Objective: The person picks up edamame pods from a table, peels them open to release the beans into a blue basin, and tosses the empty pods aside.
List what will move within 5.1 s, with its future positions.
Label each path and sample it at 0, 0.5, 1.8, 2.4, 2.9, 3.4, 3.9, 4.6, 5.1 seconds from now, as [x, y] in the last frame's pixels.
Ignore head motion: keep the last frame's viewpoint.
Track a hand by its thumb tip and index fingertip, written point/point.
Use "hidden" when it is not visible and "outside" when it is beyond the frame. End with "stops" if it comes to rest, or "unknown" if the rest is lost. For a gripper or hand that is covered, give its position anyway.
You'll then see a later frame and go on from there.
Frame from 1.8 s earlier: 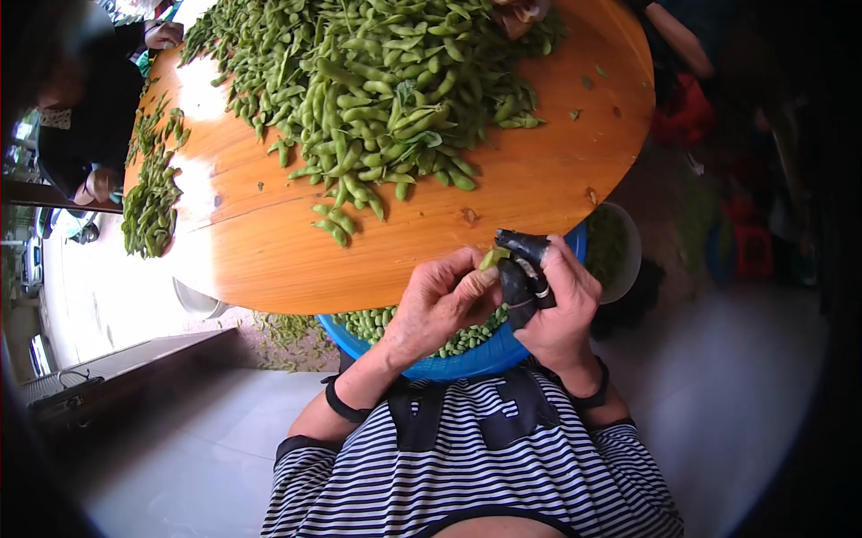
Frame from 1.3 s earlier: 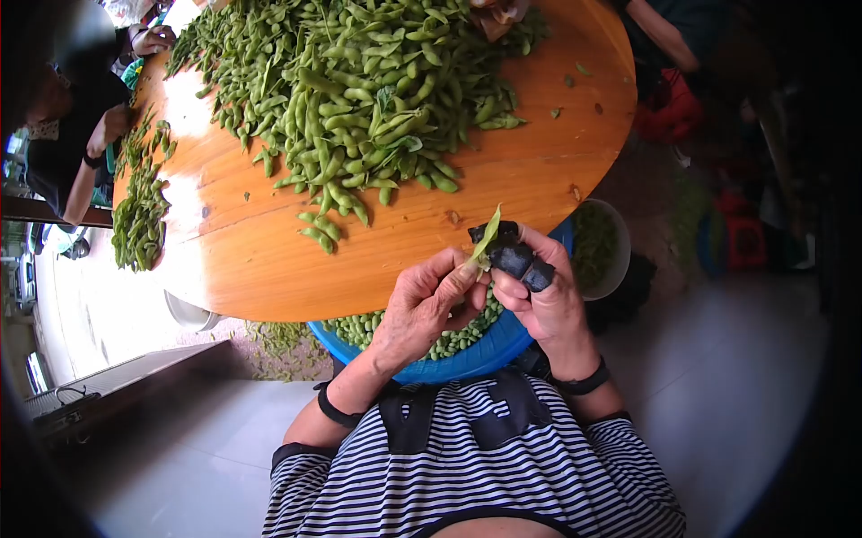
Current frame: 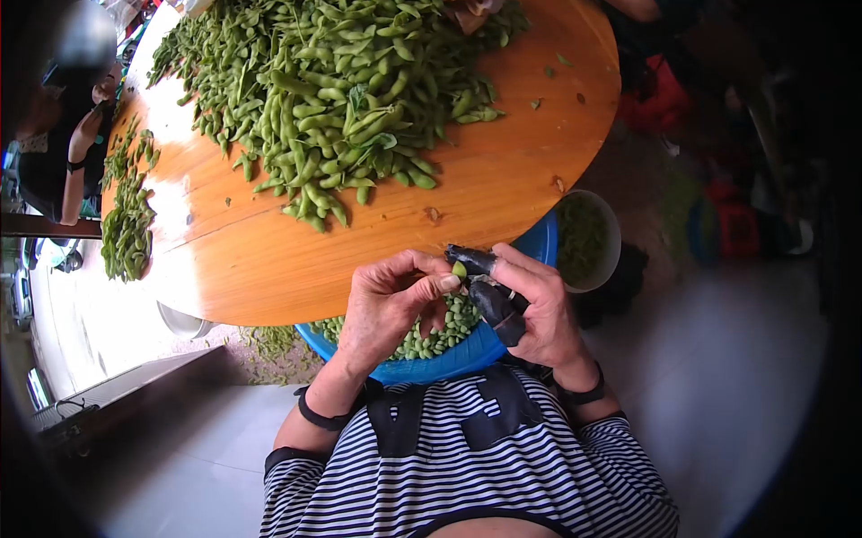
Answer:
green edamame pod: [458, 270] [460, 270] [439, 264] [432, 268] [439, 259] [540, 228] hidden hidden hidden
green edamame pod: [308, 218] [308, 218] [308, 218] [308, 218] [308, 218] [308, 218] [304, 221] [466, 261] [469, 260]
left hand: [452, 281]/[455, 279] [453, 272]/[450, 276] [435, 268]/[448, 262] [433, 277]/[442, 258] [433, 279]/[444, 252] [451, 334]/[467, 335] [289, 234]/[299, 210] [459, 272]/[456, 274] [459, 273]/[456, 277]
right hand: [483, 300]/[490, 285] [489, 298]/[492, 274] [452, 296]/[462, 270] [458, 296]/[466, 270] [462, 285]/[469, 263] [569, 253]/[566, 230] [613, 251]/[614, 217] [485, 284]/[480, 264] [487, 285]/[490, 265]

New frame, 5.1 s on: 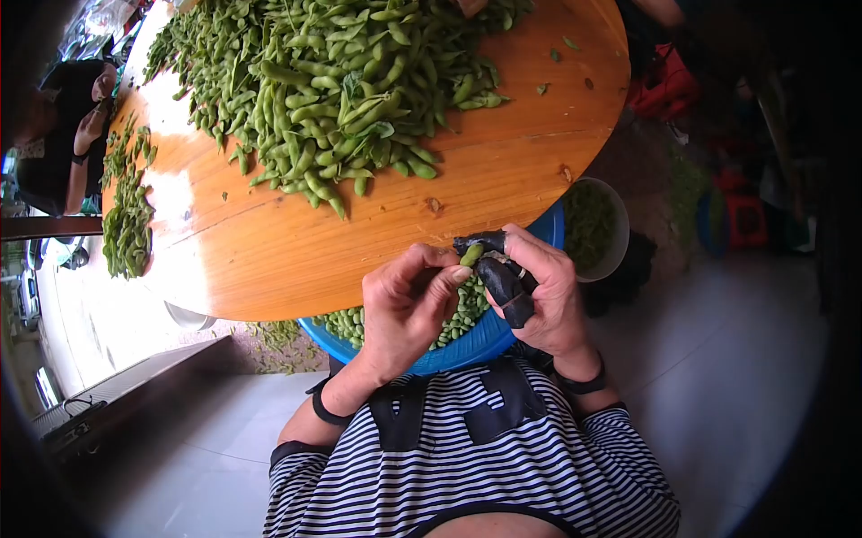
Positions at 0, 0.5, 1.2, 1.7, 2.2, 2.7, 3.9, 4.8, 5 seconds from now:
green edamame pod: [470, 256] [465, 262] [456, 265] [453, 250] [454, 238] [452, 240] [456, 254] hidden hidden
left hand: [459, 268]/[457, 273] [467, 261]/[451, 244] [458, 273]/[452, 258] [442, 254]/[462, 233] [457, 246]/[469, 221] [447, 238]/[472, 219] [453, 264]/[455, 241] [398, 188]/[421, 159] [415, 221]/[434, 205]
right hand: [489, 281]/[493, 261] [489, 288]/[496, 271] [492, 290]/[497, 274] [466, 292]/[470, 258] [472, 276]/[479, 248] [465, 269]/[477, 246] [480, 274]/[476, 247] [642, 237]/[648, 206] [613, 228]/[619, 211]

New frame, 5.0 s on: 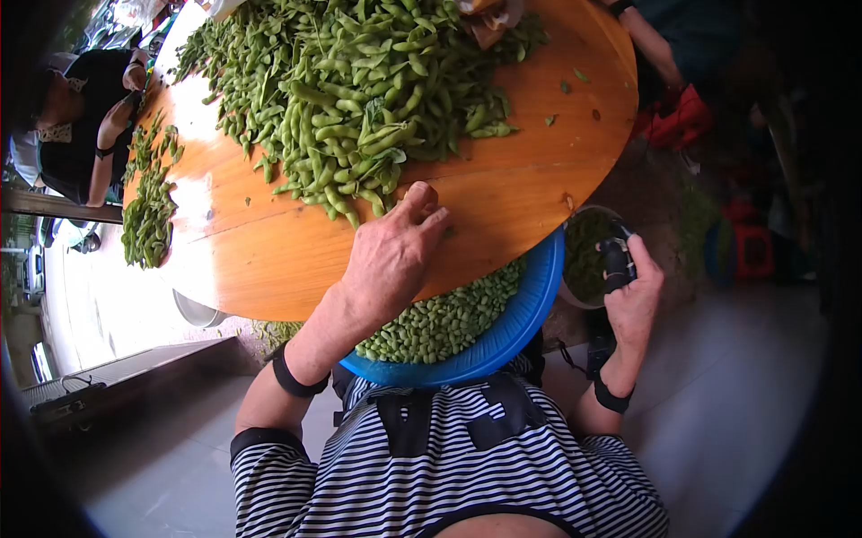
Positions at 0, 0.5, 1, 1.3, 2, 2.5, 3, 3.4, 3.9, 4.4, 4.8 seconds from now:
left hand: [423, 238]/[441, 225] [467, 261]/[466, 261] [472, 275]/[468, 277] [471, 270]/[466, 269] [471, 277]/[465, 278] [452, 252]/[470, 270] [453, 265]/[477, 250] [460, 268]/[483, 249] [411, 246]/[414, 224] [396, 240]/[396, 219] [395, 234]/[400, 218]
right hand: [609, 254]/[616, 238] [495, 284]/[490, 260] [498, 290]/[503, 269] [503, 296]/[503, 276] [490, 290]/[493, 279] [474, 295]/[486, 273] [481, 290]/[485, 265] [492, 287]/[493, 261] [639, 275]/[646, 241] [539, 262]/[536, 235] [530, 269]/[523, 239]

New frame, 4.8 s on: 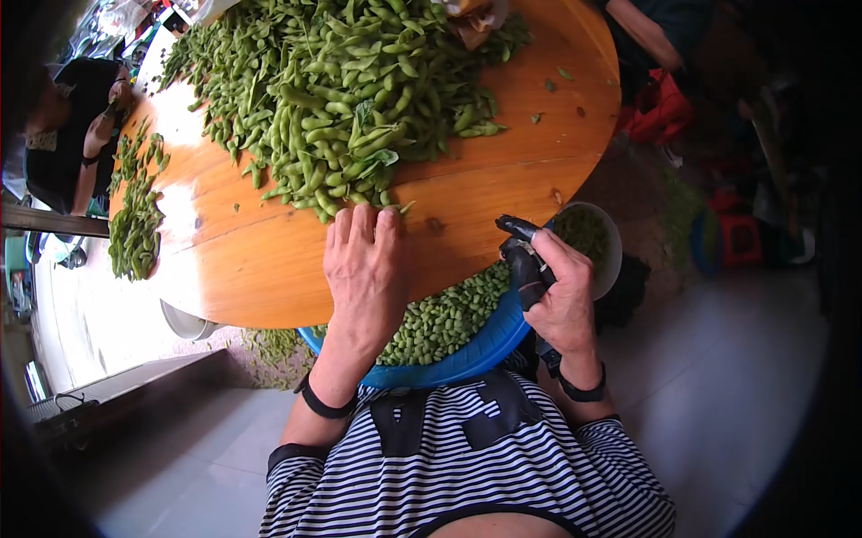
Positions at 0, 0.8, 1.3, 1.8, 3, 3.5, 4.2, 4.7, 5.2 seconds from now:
green edamame pod: hidden [474, 246] [481, 262] [477, 254] [460, 256] [478, 260] [470, 267] hidden hidden
green edamame pod: hidden [380, 238] [380, 238] [380, 238] [380, 238] [380, 238] [380, 238] [378, 237] [412, 239]
left hand: [388, 235]/[393, 218] [455, 252]/[449, 246] [455, 249]/[470, 269] [459, 282]/[462, 248] [456, 251]/[472, 261] [465, 257]/[473, 265] [465, 276]/[469, 264] [385, 267]/[381, 240] [401, 251]/[408, 253]
right hand: [525, 264]/[517, 234] [492, 277]/[484, 264] [518, 270]/[492, 272] [488, 282]/[492, 263] [474, 288]/[489, 262] [511, 265]/[496, 267] [500, 282]/[492, 272] [626, 275]/[627, 239] [490, 274]/[480, 253]

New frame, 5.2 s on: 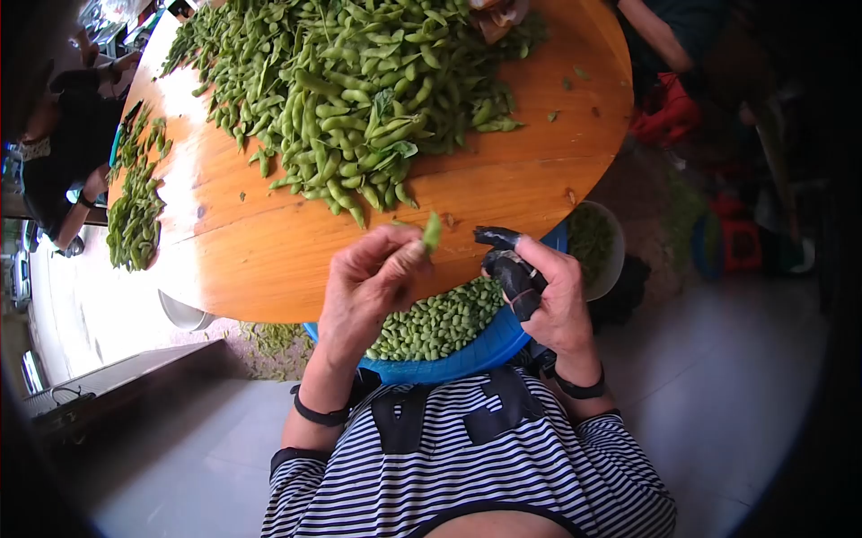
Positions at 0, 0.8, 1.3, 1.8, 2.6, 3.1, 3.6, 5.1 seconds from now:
green edamame pod: [431, 234] [491, 268] [490, 262] [489, 268] [481, 285] [485, 251] [494, 264] hidden
small green edamame pod: hidden [412, 228] [412, 228] [412, 228] [412, 228] [412, 228] [412, 228] [459, 252]
left hand: [419, 246]/[426, 249] [467, 264]/[476, 278] [473, 269]/[479, 270] [468, 272]/[473, 277] [467, 289]/[471, 290] [480, 259]/[496, 239] [481, 261]/[497, 260] [440, 264]/[441, 251]
right hand: [507, 273]/[499, 250] [528, 275]/[507, 284] [519, 303]/[512, 304] [516, 283]/[503, 291] [510, 310]/[510, 302] [493, 282]/[507, 260] [511, 281]/[514, 280] [541, 281]/[529, 263]

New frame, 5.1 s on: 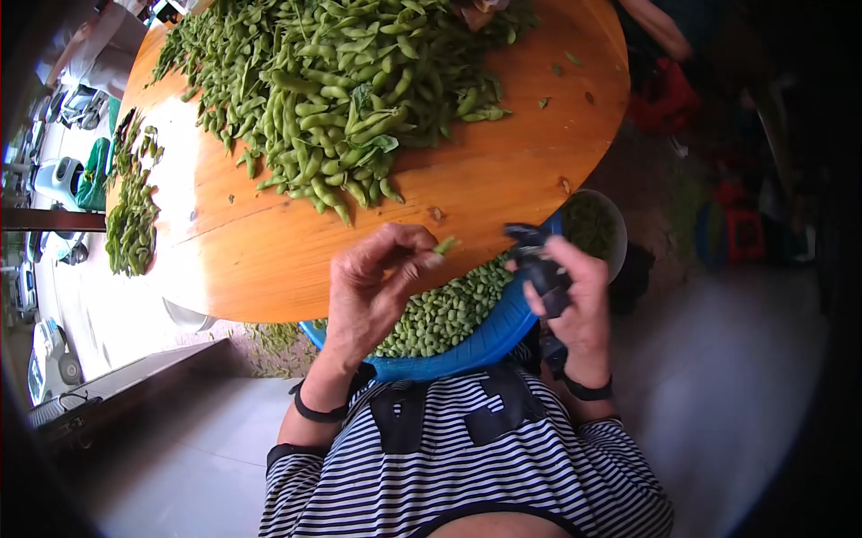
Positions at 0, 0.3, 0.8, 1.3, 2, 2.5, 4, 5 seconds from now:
small green edamame pod: [443, 247] [475, 260] [483, 273] [476, 263] [566, 234] hidden hidden hidden
left hand: [425, 260]/[425, 247] [469, 278]/[457, 269] [473, 288]/[453, 275] [465, 279]/[463, 256] [464, 302]/[483, 268] [381, 204]/[377, 187] [429, 334]/[428, 337] [442, 144]/[456, 120]
right hand: [530, 276]/[519, 257] [504, 287]/[493, 295] [503, 294]/[500, 295] [489, 296]/[486, 281] [563, 270]/[572, 255] [611, 258]/[615, 234] [500, 339]/[486, 315] [659, 234]/[664, 216]

